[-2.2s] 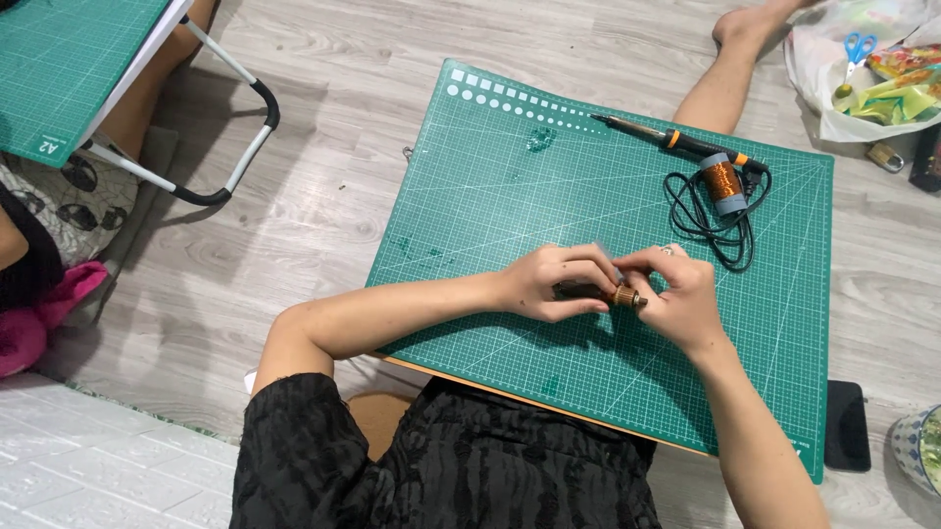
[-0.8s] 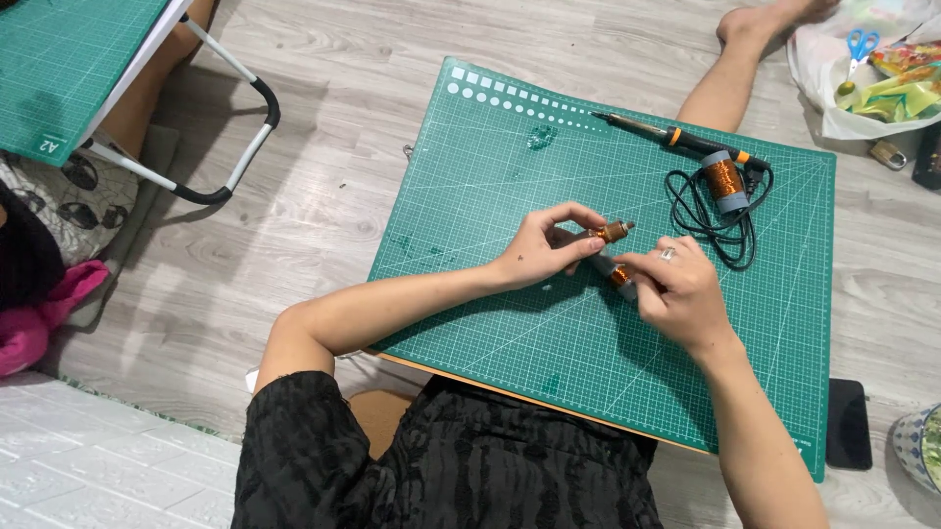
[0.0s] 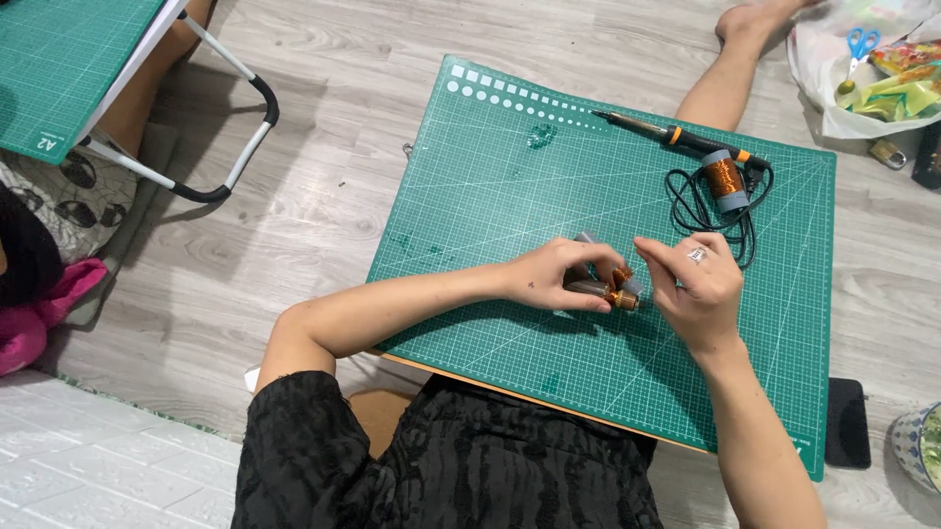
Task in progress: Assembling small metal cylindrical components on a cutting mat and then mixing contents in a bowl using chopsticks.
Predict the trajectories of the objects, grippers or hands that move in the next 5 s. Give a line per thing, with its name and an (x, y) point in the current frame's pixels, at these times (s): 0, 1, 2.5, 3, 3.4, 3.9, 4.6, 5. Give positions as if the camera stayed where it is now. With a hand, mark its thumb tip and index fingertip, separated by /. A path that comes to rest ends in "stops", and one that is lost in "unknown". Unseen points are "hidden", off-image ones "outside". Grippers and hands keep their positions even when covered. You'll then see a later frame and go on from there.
brown cylindrical motor rotor with copper winding: (604, 294) (603, 273) (601, 292) (601, 246) (597, 237) (598, 242) (604, 296) (600, 282)
left hand: (607, 308)/(627, 272) (609, 281)/(610, 270) (606, 307)/(613, 270) (603, 253)/(604, 240) (599, 240)/(602, 228) (598, 245)/(602, 229) (595, 302)/(607, 290) (591, 285)/(600, 269)
right hand: (644, 240)/(636, 238) (634, 247)/(627, 245) (621, 252)/(622, 256) (634, 252)/(623, 258) (640, 262)/(617, 261) (642, 264)/(619, 260) (631, 273)/(629, 269) (623, 254)/(643, 253)

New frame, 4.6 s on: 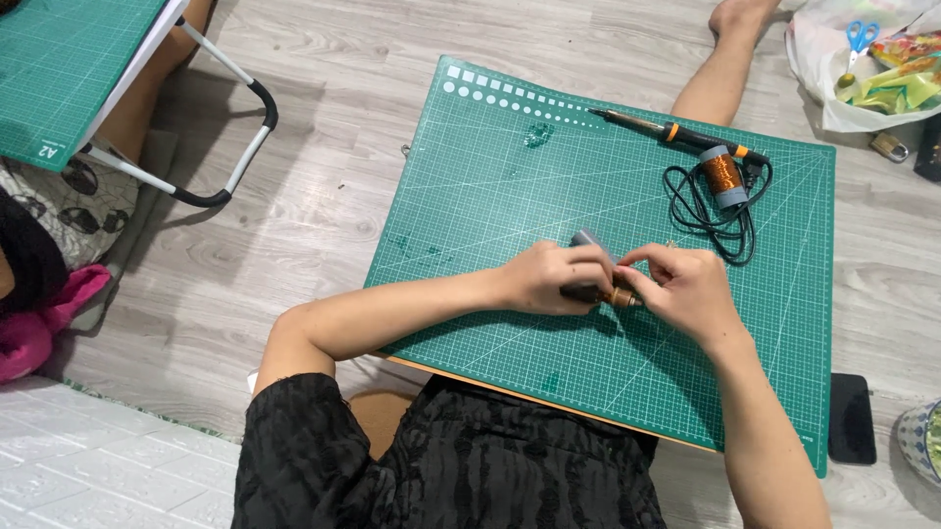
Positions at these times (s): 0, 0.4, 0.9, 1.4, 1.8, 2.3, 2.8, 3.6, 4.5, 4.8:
brown cylindrical motor rotor with copper winding: (603, 294) (599, 280) (594, 269) (594, 260) (588, 237) (585, 231) (595, 253) (592, 265) (594, 258) (602, 288)
left hand: (594, 300)/(605, 288) (590, 283)/(599, 266) (593, 280)/(607, 242) (592, 274)/(601, 251) (598, 251)/(594, 226) (600, 241)/(594, 214) (606, 270)/(605, 242) (600, 278)/(609, 244) (602, 269)/(604, 247) (606, 301)/(609, 280)
right hand: (630, 270)/(627, 266) (621, 251)/(641, 250) (621, 252)/(624, 252) (619, 256)/(613, 259) (630, 254)/(609, 246) (633, 256)/(607, 249) (640, 251)/(621, 248) (616, 255)/(624, 261) (635, 254)/(625, 249) (628, 252)/(627, 251)

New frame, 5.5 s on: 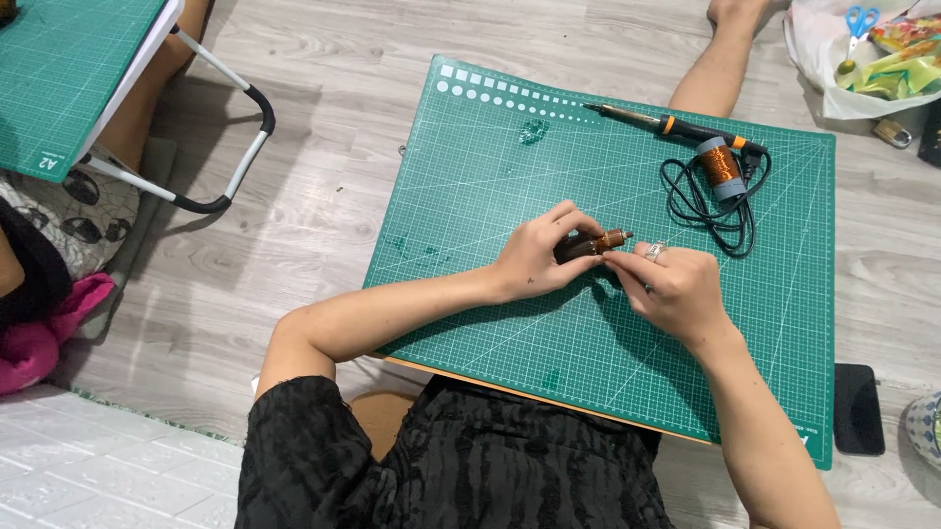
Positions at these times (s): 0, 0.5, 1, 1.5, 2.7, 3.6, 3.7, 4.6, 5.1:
brown cylindrical motor rotor with copper winding: (594, 245) (586, 234) (583, 231) (582, 228) (581, 229) (583, 232) (583, 235) (595, 279) (593, 247)
left hand: (600, 257)/(598, 233) (599, 246)/(595, 223) (600, 242)/(593, 218) (598, 238)/(593, 215) (598, 241)/(594, 218) (598, 242)/(593, 218) (598, 245)/(594, 221) (600, 291)/(609, 263) (598, 259)/(603, 233)
right hand: (618, 255)/(620, 264) (621, 249)/(612, 255) (624, 249)/(608, 241) (619, 254)/(602, 238) (619, 257)/(601, 249) (622, 257)/(604, 248) (619, 257)/(605, 251) (620, 259)/(619, 259) (618, 259)/(611, 260)

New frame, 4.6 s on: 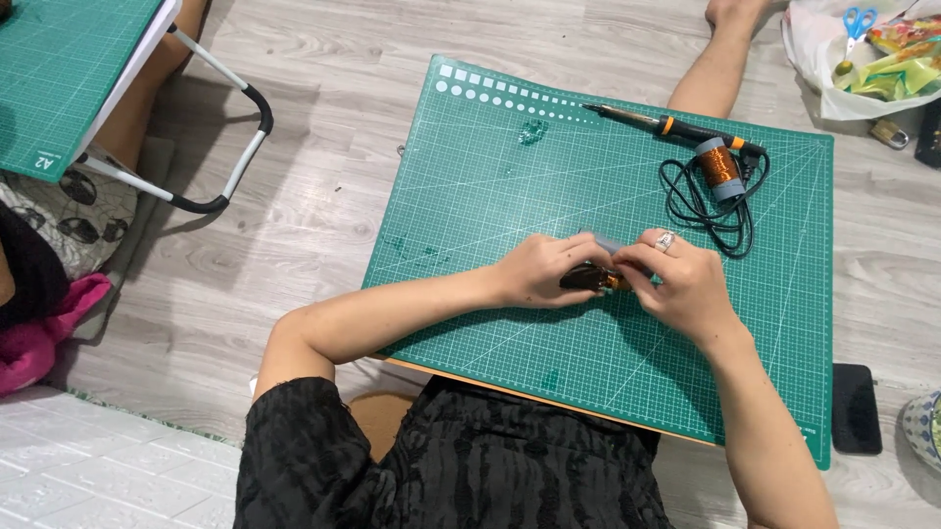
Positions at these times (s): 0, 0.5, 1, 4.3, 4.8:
brown cylindrical motor rotor with copper winding: (594, 279) (593, 247) (594, 263) (595, 253) (592, 253)
left hand: (600, 291)/(608, 263) (597, 259)/(602, 233) (603, 279)/(606, 254) (603, 268)/(601, 248) (603, 267)/(600, 247)

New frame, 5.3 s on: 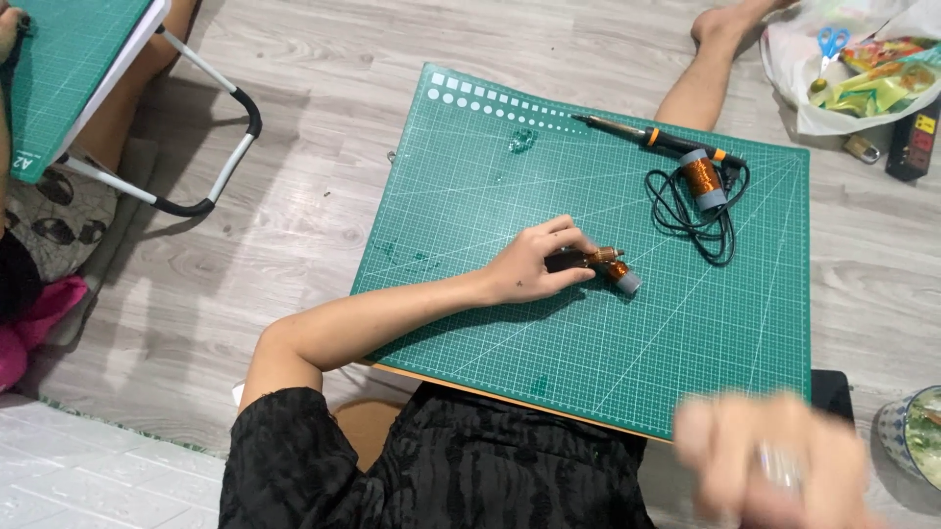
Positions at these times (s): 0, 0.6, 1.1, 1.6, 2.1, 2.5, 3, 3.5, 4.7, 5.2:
brown cylindrical motor rotor with copper winding: (582, 259) (574, 251) (574, 238) (590, 286) (583, 270) (581, 246) (590, 301) (582, 275) (588, 281) (584, 250)
left hand: (592, 274)/(590, 253) (588, 264)/(587, 243) (591, 250)/(585, 228) (593, 300)/(597, 283) (593, 286)/(601, 249) (594, 261)/(592, 235) (590, 315)/(597, 297) (594, 288)/(602, 259) (594, 294)/(603, 262) (594, 263)/(589, 230)
right hand: (819, 509)/(788, 493) (602, 248)/(599, 244) (602, 251)/(591, 249) (611, 261)/(609, 256) (603, 264)/(605, 268) (619, 263)/(601, 261) (613, 267)/(608, 261) (602, 271)/(608, 275) (610, 261)/(615, 265) (606, 259)/(607, 268)

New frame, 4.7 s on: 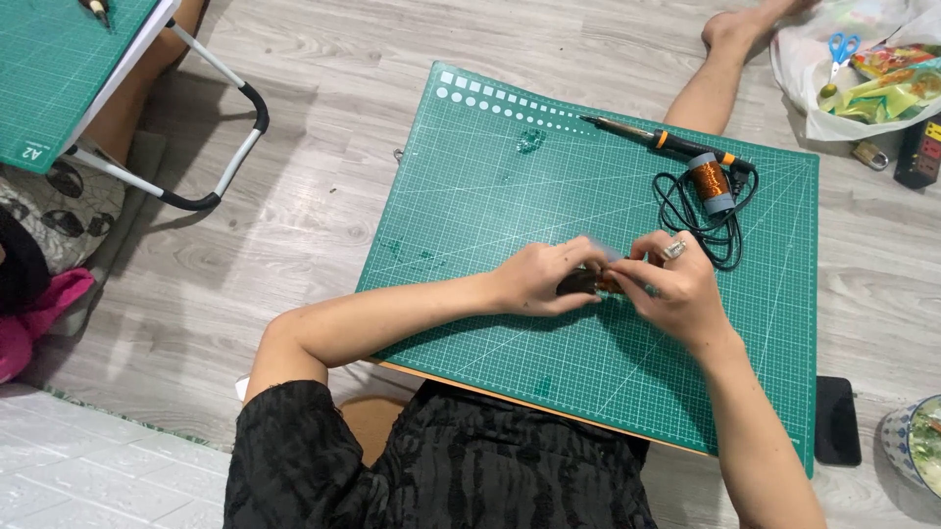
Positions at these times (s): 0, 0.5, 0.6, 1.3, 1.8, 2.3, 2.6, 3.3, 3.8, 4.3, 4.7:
brown cylindrical motor rotor with copper winding: (591, 282) (588, 252) (586, 252) (596, 292) (588, 278) (587, 252) (582, 242) (590, 275) (592, 300) (584, 277) (584, 255)
left hand: (597, 295)/(607, 264) (597, 265)/(593, 232) (595, 266)/(592, 233) (598, 304)/(607, 269) (595, 295)/(602, 252) (595, 265)/(596, 242) (595, 254)/(594, 228) (597, 291)/(599, 267) (595, 308)/(596, 292) (594, 295)/(602, 258) (589, 266)/(589, 246)
right hand: (613, 263)/(618, 267) (610, 261)/(611, 270) (612, 263)/(611, 270) (615, 270)/(614, 271) (612, 261)/(611, 273) (608, 261)/(605, 268) (614, 263)/(601, 259) (622, 271)/(609, 270) (614, 260)/(618, 260) (617, 266)/(614, 268) (614, 271)/(597, 259)

